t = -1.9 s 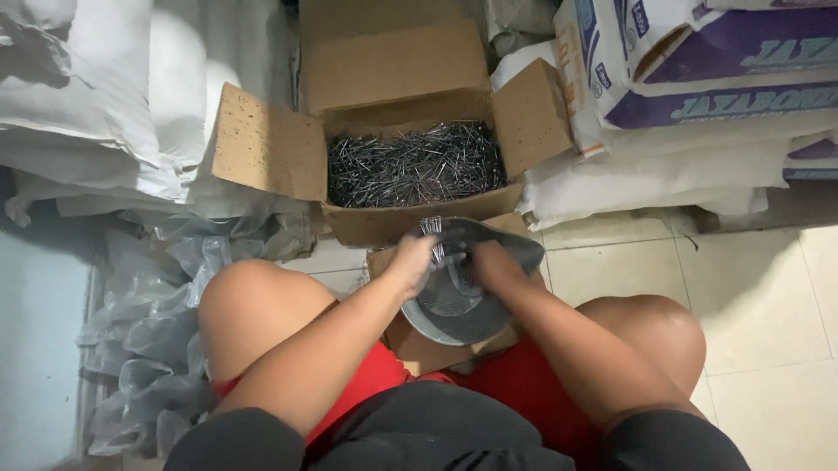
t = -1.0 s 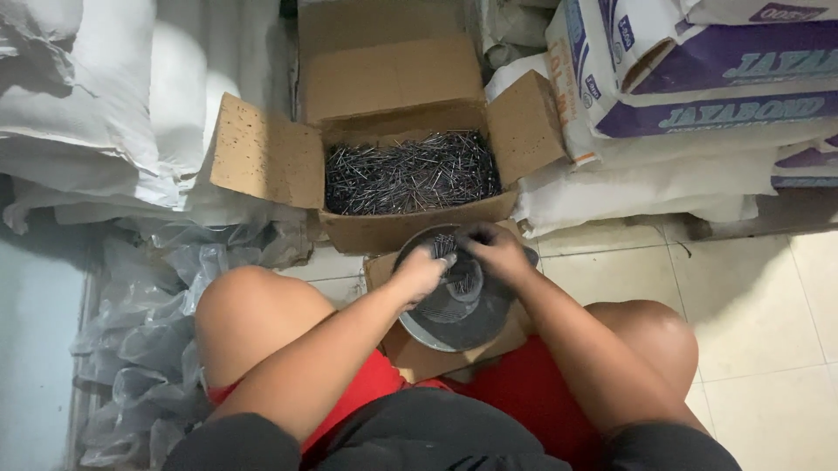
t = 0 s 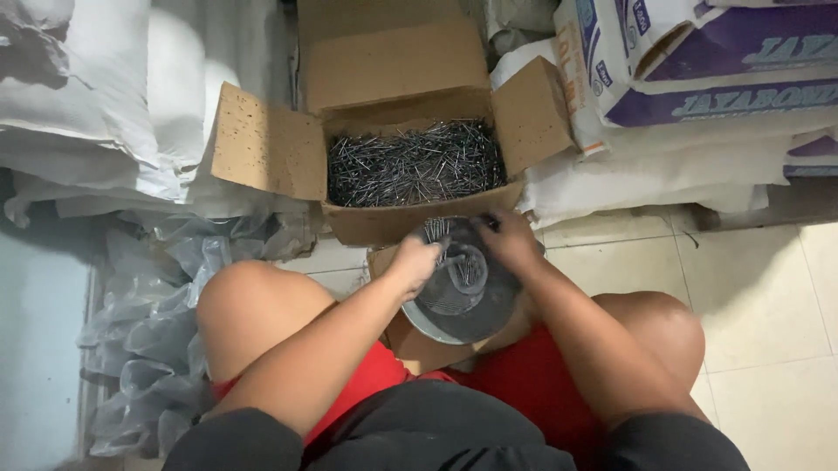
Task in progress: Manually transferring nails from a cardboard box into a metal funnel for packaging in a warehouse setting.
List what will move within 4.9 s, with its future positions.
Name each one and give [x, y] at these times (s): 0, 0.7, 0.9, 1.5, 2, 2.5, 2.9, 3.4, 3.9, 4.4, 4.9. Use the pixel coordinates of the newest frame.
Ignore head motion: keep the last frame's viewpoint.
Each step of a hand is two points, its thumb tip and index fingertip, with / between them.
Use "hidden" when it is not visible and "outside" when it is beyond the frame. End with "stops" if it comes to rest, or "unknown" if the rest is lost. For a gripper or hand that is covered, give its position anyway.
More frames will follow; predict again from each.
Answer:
bunch of metal nails: [436, 233] [450, 240] [448, 238] [446, 236] [448, 235] [434, 229] hidden hidden hidden hidden [315, 278]
left hand: [445, 246]/[442, 253] [453, 251]/[447, 262] [451, 249]/[448, 258] [451, 245]/[443, 252] [453, 246]/[445, 254] [433, 245]/[440, 251] [434, 331]/[422, 322] [405, 367]/[398, 359] [381, 372]/[377, 367] [370, 382]/[369, 378] [337, 292]/[308, 293]
right hand: [479, 226]/[484, 219] [464, 233]/[466, 227] [464, 219]/[471, 219] [468, 234]/[461, 229] [469, 226]/[462, 220] [474, 246]/[470, 230] [476, 280]/[481, 266] [510, 317]/[506, 296] [506, 321]/[489, 290] [485, 319]/[478, 295] [404, 410]/[399, 395]

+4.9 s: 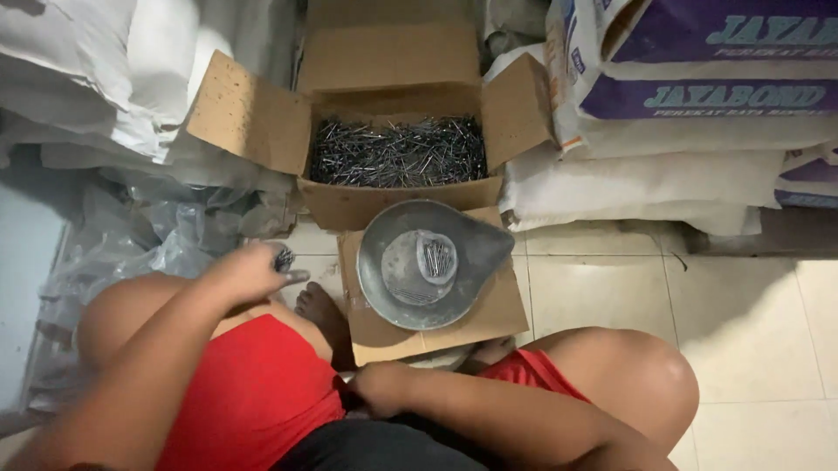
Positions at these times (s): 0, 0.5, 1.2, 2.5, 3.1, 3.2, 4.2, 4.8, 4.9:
bunch of metal nails: [283, 260] [302, 267] [306, 271] [350, 221] [353, 214] [356, 216] [360, 217] stops
left hand: [303, 278]/[274, 275] [310, 288]/[292, 278] [309, 292]/[296, 284] [371, 222]/[371, 236] [374, 212]/[371, 225] [376, 213]/[371, 227] [378, 216]/[374, 233] stops
right hand: [354, 417]/[353, 400] [347, 398]/[332, 386] [332, 395]/[320, 381] [349, 397]/[338, 389] [348, 397]/[348, 390] [352, 398]/[351, 392] [366, 400]/[362, 395] [361, 400]/[364, 395] [357, 401]/[356, 396]

